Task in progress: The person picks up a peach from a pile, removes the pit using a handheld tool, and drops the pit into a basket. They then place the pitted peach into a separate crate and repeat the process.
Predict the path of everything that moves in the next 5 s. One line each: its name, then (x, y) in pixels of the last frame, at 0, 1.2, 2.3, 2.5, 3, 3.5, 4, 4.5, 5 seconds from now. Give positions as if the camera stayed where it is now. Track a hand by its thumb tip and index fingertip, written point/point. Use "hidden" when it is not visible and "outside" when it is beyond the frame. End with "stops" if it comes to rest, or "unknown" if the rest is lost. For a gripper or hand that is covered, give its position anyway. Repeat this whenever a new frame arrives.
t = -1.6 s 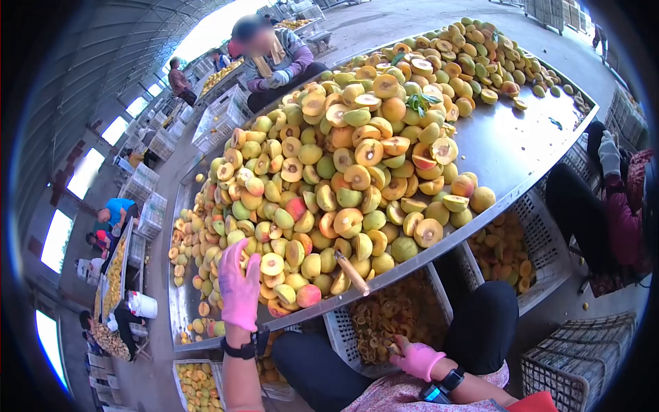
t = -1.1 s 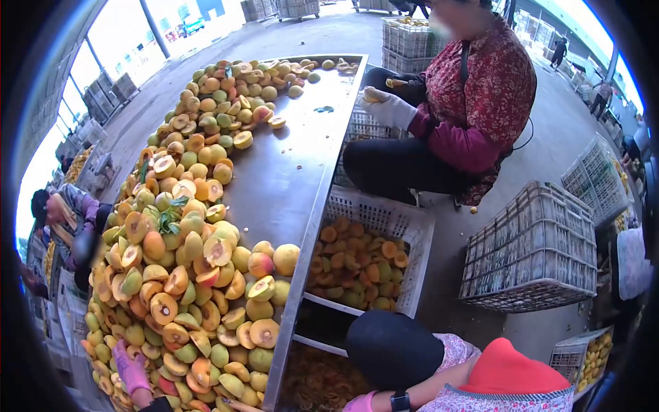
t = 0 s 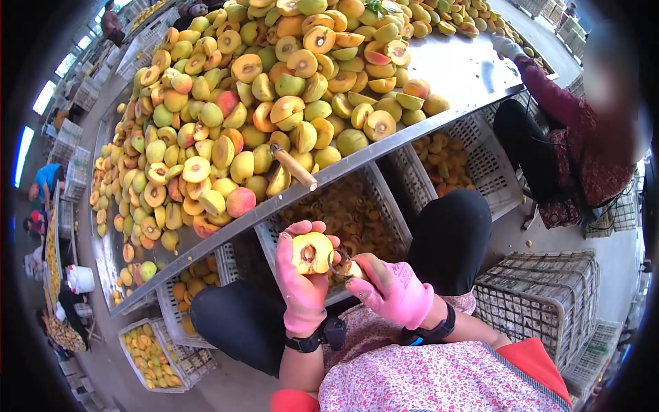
wooden-handled loop pitting tool: (348, 268) (317, 283) (326, 280) (328, 278) (327, 276) (335, 287) (361, 291) (381, 264) (380, 269)
yellow peach half: (312, 253) (298, 271) (314, 270) (318, 267) (316, 264) (328, 275) (343, 259) (293, 266) hidden
left hand: (279, 236)/(307, 226) (259, 263)/(291, 253) (289, 244)/(318, 256) (296, 241)/(322, 255) (290, 244)/(314, 251) (316, 249)/(333, 269) (328, 228)/(352, 247) (252, 257)/(288, 247) (206, 175)/(198, 161)
right hand: (350, 285)/(354, 265) (314, 294)/(325, 282) (325, 288)/(332, 295) (327, 285)/(337, 292) (321, 282)/(332, 291) (338, 283)/(350, 306) (368, 287)/(374, 313) (378, 276)/(385, 268) (379, 278)/(387, 274)

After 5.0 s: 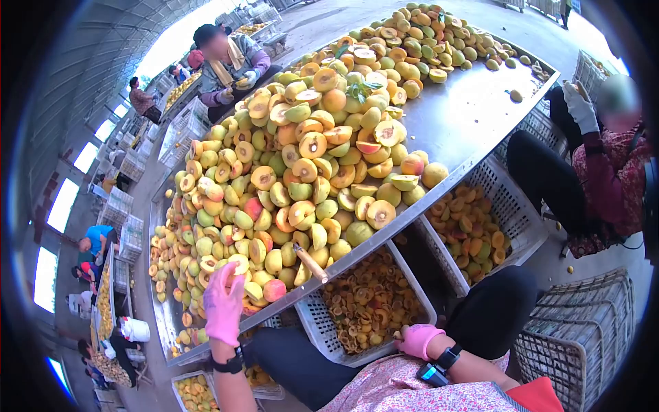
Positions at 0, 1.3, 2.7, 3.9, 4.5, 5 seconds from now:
wooden-handled loop pitting tool: (398, 335) (393, 325) (375, 353) (380, 327) (372, 321) (379, 339)
yellow peach half: (264, 177) (264, 177) (264, 177) (266, 195) (359, 333) (340, 336)
left hand: (240, 278)/(234, 267) (325, 300)/(352, 289) (310, 315)/(343, 294) (270, 190)/(263, 181) (346, 326)/(361, 310) (307, 327)/(337, 316)
right hand: (395, 344)/(407, 338) (386, 340)/(395, 329) (385, 355)/(380, 372) (378, 337)/(374, 331) (364, 336)/(366, 311) (369, 355)/(381, 337)

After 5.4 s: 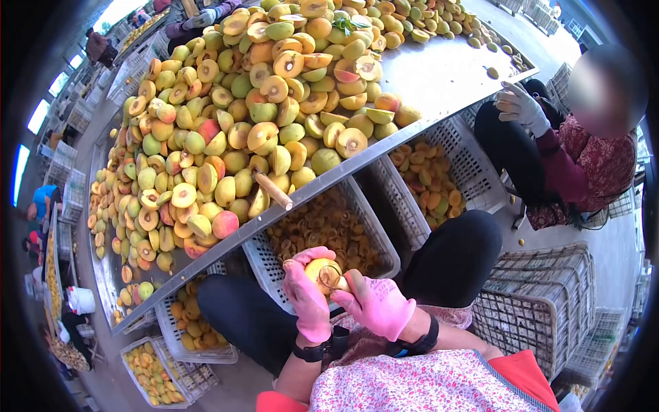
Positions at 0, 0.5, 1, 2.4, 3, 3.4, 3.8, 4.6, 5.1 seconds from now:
wooden-handled loop pitting tool: (340, 282) (338, 288) (333, 292) (348, 303) (342, 293) (341, 288) (355, 258) (335, 275) (331, 281)
yellow peach half: (322, 275) (325, 276) (322, 276) (310, 268) hidden hidden hidden hidden hidden
yellow-orange peach half: (263, 137) (263, 137) (263, 137) (263, 137) (263, 137) (264, 135) (290, 214) (316, 261) (314, 267)
left hand: (287, 262)/(322, 256) (285, 263)/(318, 262) (284, 267)/(320, 264) (259, 252)/(303, 252) (195, 189)/(184, 176) (281, 129)/(253, 119) (304, 227)/(290, 184) (315, 266)/(310, 234) (329, 274)/(314, 240)
right hand: (336, 297)/(350, 288) (333, 300)/(346, 295) (328, 299)/(336, 303) (355, 311)/(358, 326) (346, 314)/(331, 311) (343, 306)/(334, 308) (349, 275)/(350, 273) (331, 286)/(338, 280) (331, 289)/(328, 298)

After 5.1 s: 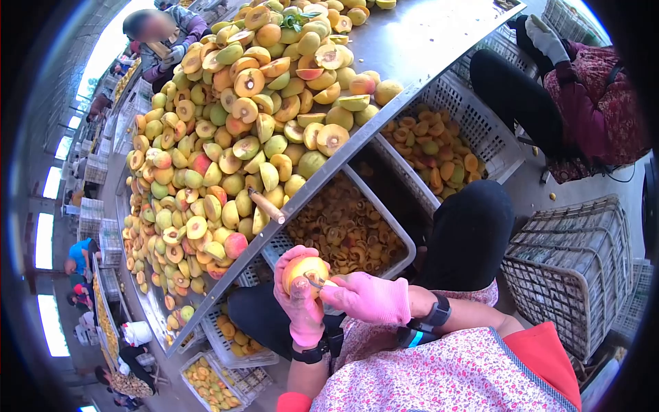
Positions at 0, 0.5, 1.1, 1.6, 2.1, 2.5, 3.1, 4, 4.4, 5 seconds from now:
wooden-handled loop pitting tool: (327, 285) (320, 282) (319, 295) (308, 311) (311, 308) (324, 298) (317, 288) (339, 268) (306, 275) (321, 264)
yellow-orange peach half: (306, 276) (300, 271) (302, 281) (294, 292) (294, 294) (304, 280) (304, 267) (303, 264) (303, 273) hidden
left hand: (305, 287)/(302, 251) (287, 280)/(296, 248) (290, 299)/(310, 260) (282, 305)/(297, 265) (276, 309)/(299, 264) (289, 290)/(311, 255) (285, 267)/(305, 245) (270, 263)/(299, 244) (277, 277)/(295, 258) (177, 226)/(167, 215)
right hand: (324, 295)/(330, 301) (315, 291)/(322, 294) (321, 293)/(338, 318) (309, 303)/(327, 328) (308, 304)/(329, 330) (326, 291)/(340, 319) (318, 282)/(334, 309) (327, 294)/(330, 286) (300, 291)/(307, 281) (315, 282)/(327, 268)

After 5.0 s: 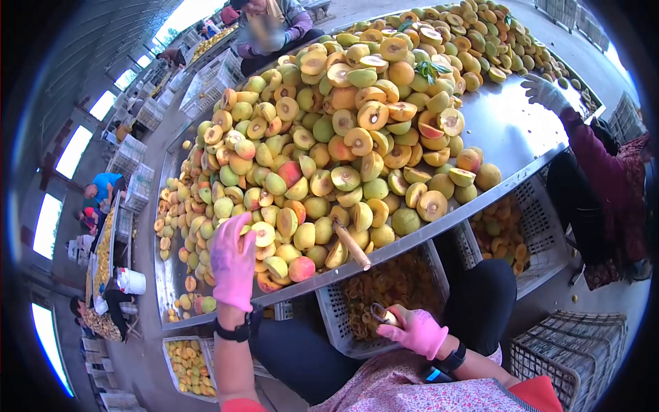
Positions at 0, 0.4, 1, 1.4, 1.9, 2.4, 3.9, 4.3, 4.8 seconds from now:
wooden-handled loop pitting tool: (385, 316) (390, 311) (393, 299) (403, 294) (403, 313) (395, 313) (388, 329) (381, 343) (380, 324)
red-blushed peach half: (289, 172) (289, 169) (301, 234) (375, 286) (382, 293) (385, 296) (382, 317) (368, 319) (371, 316)
left hand: (254, 234)/(246, 217) (298, 181)/(285, 163) (268, 224)/(311, 210) (344, 267)/(382, 258) (357, 273)/(382, 271) (362, 282)/(381, 277) (357, 310)/(378, 301) (339, 307)/(364, 304) (362, 316)/(371, 302)
right hand: (377, 332)/(387, 320) (384, 325)/(394, 317) (391, 311)/(393, 306) (399, 312)/(410, 295) (398, 331)/(408, 315) (388, 330)/(400, 314) (382, 342)/(390, 320) (379, 353)/(385, 333) (375, 335)/(379, 312)

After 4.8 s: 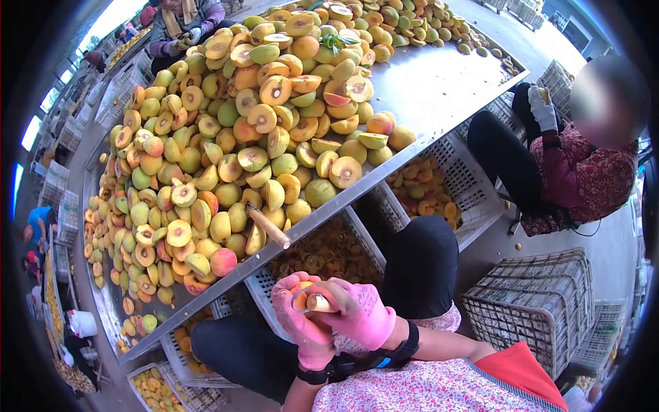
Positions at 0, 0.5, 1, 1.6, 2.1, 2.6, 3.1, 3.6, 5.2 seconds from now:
wooden-handled loop pitting tool: (314, 302) (331, 303) (329, 300) (325, 308) (325, 308) (328, 323) (333, 330) (331, 306) (285, 217)
red-blushed peach half: (303, 296) (309, 286) (314, 288) (313, 293) (312, 293) (321, 305) (324, 311) hidden hidden
pink-skinned peach: (223, 262) (223, 262) (223, 262) (223, 262) (223, 262) (223, 262) (223, 262) (223, 262) (276, 315)
left hand: (292, 296)/(299, 281) (272, 277)/(297, 264) (280, 281)/(304, 268) (278, 286)/(306, 274) (278, 290)/(305, 275) (295, 305)/(318, 289) (290, 305)/(327, 295) (168, 302)/(155, 294) (256, 308)/(263, 282)
right hand: (313, 314)/(309, 289) (327, 327)/(327, 302) (327, 312)/(338, 300) (323, 317)/(328, 320) (323, 316)/(328, 321) (334, 323)/(343, 343) (339, 321)/(350, 346) (332, 320)/(335, 304) (284, 233)/(288, 204)

